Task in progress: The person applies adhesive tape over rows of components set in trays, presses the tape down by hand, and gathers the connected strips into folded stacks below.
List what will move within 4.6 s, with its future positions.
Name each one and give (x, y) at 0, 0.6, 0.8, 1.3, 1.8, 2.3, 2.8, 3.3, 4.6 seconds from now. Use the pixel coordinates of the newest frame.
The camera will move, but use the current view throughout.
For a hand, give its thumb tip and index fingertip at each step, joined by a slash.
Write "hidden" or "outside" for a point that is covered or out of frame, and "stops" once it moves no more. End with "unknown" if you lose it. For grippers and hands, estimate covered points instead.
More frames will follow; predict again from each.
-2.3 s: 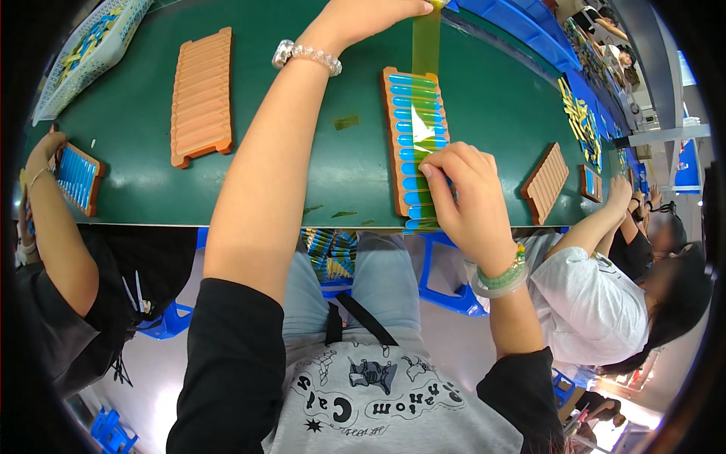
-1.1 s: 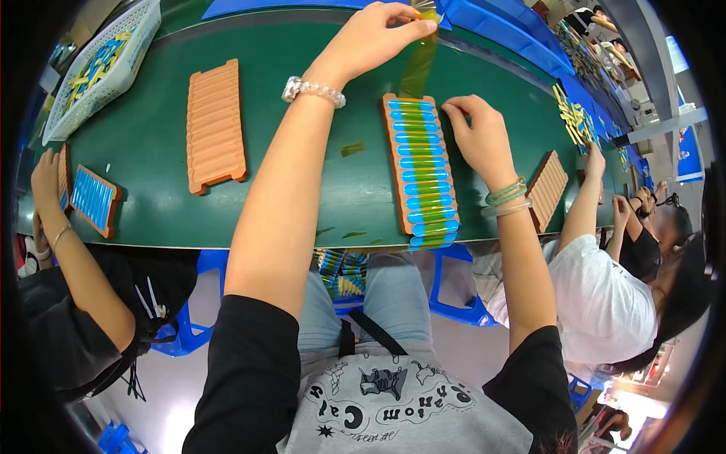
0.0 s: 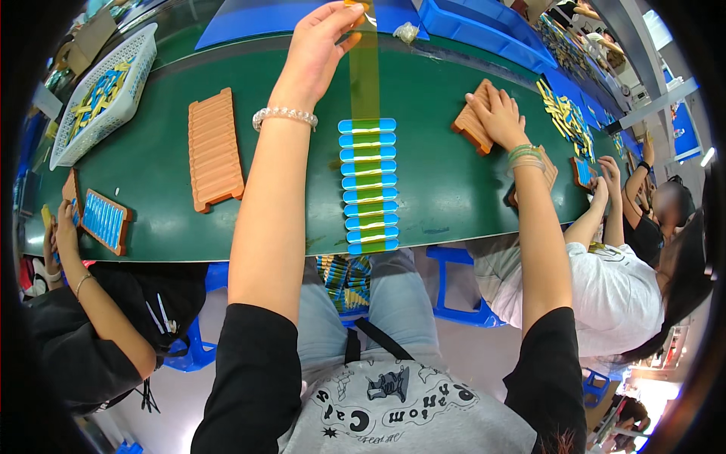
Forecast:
yellow-green adhesive tape: (364, 74) (362, 94) (361, 96) (370, 90) (367, 139) (357, 136) (357, 136) (357, 136) (368, 127)
taped strip of blue components: (369, 187) (366, 202) (370, 200) (375, 225) (375, 264) (357, 223) (357, 223) (357, 223) (376, 260)
left hand: (354, 6)/(363, 6) (375, 48)/(375, 52) (365, 68)/(362, 65) (383, 191)/(335, 139) (379, 252)/(334, 215) (331, 297)/(332, 279) (334, 298)/(335, 288) unknown
right hand: (466, 102)/(487, 87) (366, 145)/(366, 155) (374, 147)/(372, 158) (390, 161)/(383, 169) (387, 240)/(378, 245) (385, 285)/(389, 273) (389, 282)/(389, 276) (391, 283)/(390, 276) (408, 249)/(400, 258)

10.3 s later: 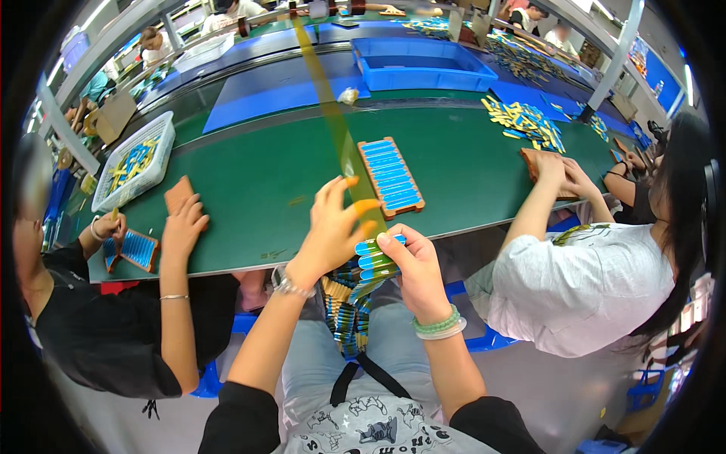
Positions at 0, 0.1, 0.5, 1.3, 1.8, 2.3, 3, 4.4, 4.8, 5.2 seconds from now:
yellow-green adhesive tape: (340, 136) (343, 148) (331, 139) (315, 143) (316, 149) (313, 134) (304, 141) (312, 142) stops
taped strip of blue components: (377, 259) (376, 263) (368, 291) (349, 316) (355, 319) (349, 299) (343, 279) (330, 259) stops
orange grooved tray: (390, 176) (390, 176) (360, 191) (327, 212) stops
left hand: (365, 224)/(374, 204) (402, 223)/(407, 198) (394, 239)/(388, 222) (322, 206)/(310, 179) (308, 132)/(308, 142) (307, 108)/(304, 108) (294, 109)/(289, 109) (292, 110)/(289, 109) stops
right hand: (382, 236)/(379, 246) (385, 238)/(382, 247) (373, 272)/(373, 280) (360, 306)/(361, 311) (361, 308)/(365, 314) (352, 292)/(363, 271) (354, 273)/(349, 260) (350, 279)/(343, 251) (341, 254)/(339, 244) (336, 231)/(332, 227)

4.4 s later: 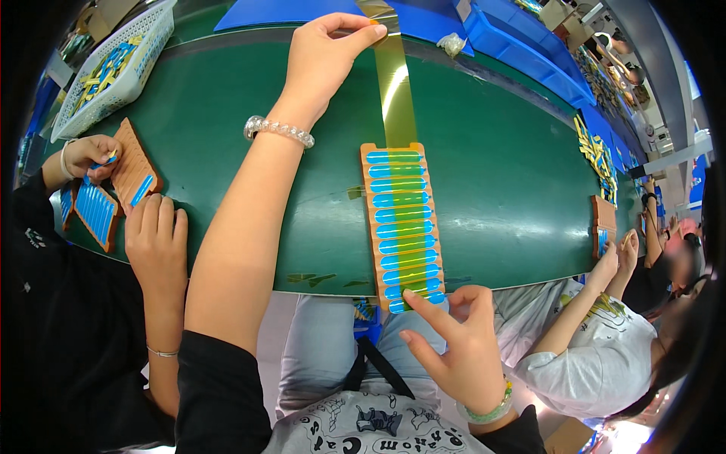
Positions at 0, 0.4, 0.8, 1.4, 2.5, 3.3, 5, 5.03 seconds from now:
yellow-green adhesive tape: (396, 93) (397, 92) (399, 89) (397, 87) (395, 72) (402, 66) (403, 128) (407, 131)
taped strip of blue components: (408, 306) (408, 306) (408, 306) (408, 306) (408, 306) (410, 219) (392, 261) (396, 266)
left hand: (384, 32)/(373, 28) (380, 33)/(372, 30) (387, 37)/(380, 35) (397, 36)/(391, 38) (390, 34)/(388, 35) outside (397, 58)/(381, 80) (393, 58)/(376, 82)
right hand: (416, 332)/(420, 296) (415, 299)/(419, 290) (415, 263)/(414, 260) (401, 191)/(403, 191) (401, 124)/(401, 124) (480, 133)/(471, 123) (397, 211)/(391, 221) (401, 216)/(395, 227)

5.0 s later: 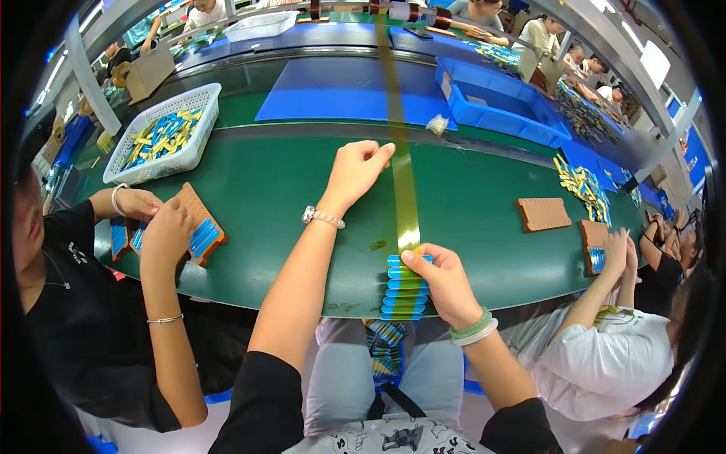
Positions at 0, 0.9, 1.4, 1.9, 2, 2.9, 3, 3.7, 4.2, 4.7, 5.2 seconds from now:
yellow-green adhesive tape: (405, 199) (427, 264) (427, 264) (409, 238) (411, 241) (422, 255) (400, 255) (386, 254) (414, 254) (427, 261) (446, 269)
taped strip of blue components: (405, 289) (404, 401) (404, 401) (400, 337) (407, 333) (422, 363) (406, 365) (395, 364) (417, 361) (423, 362) (439, 366)
orange grooved tray: (138, 237) (138, 237) (138, 237) (138, 237) (138, 237) (138, 237) (138, 237) (134, 266) (169, 282) (233, 349) (371, 286)
left hand: (393, 147)/(383, 166) (432, 305)/(427, 304) (425, 309)/(422, 311) (355, 286)/(352, 255) (356, 286)/(352, 255) (216, 296)/(196, 292) (189, 281)/(173, 279) (196, 215)/(202, 211) (228, 237)/(215, 225) (268, 377)/(215, 377) (393, 328)/(334, 306)
right hand: (407, 256)/(404, 265) (369, 420)/(376, 399) (433, 371)/(465, 344) (414, 313)/(413, 301) (415, 315)/(411, 309) (448, 323)/(440, 327) (434, 324)/(428, 330) (428, 325)/(426, 331) (439, 325)/(436, 331) (447, 324)/(440, 324) (451, 333)/(444, 339)

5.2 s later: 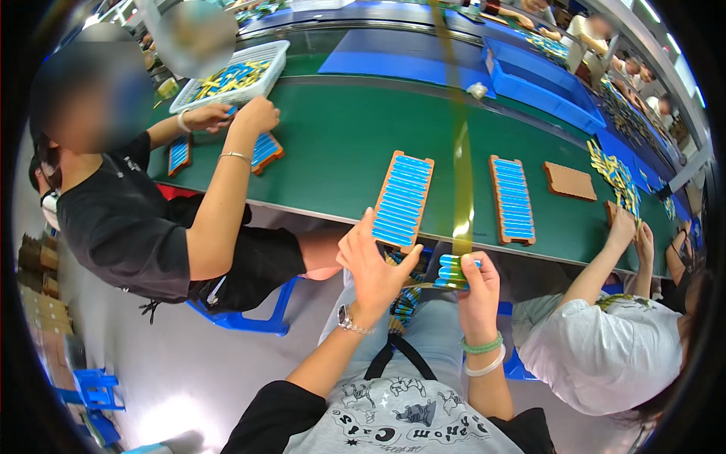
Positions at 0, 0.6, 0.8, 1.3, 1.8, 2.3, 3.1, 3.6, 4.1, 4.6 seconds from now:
yellow-green adhesive tape: (463, 170) (459, 133) (451, 134) (451, 129) (455, 131) (458, 137) stops
taped strip of blue components: (451, 272) (446, 286) (443, 284) (441, 250) (438, 244) (437, 227) stops
orange grooved tray: (403, 201) (448, 198) stops
left hand: (416, 251)/(368, 211) (429, 141)/(423, 137) (453, 116)/(446, 121) (451, 99)/(446, 100) (454, 99)/(449, 98) (453, 99)/(446, 97) (452, 93)/(447, 92) (454, 98)/(449, 94) (455, 95)/(452, 96) (460, 111)/(457, 114)
right hand: (468, 257)/(462, 262) (454, 280)/(449, 288) (449, 283)/(446, 288) (446, 260)/(448, 249) (449, 258)/(452, 249) (445, 268)/(454, 249) (441, 271)/(454, 247) (452, 243)/(453, 231) (451, 202)/(451, 198) (449, 157)/(450, 158)

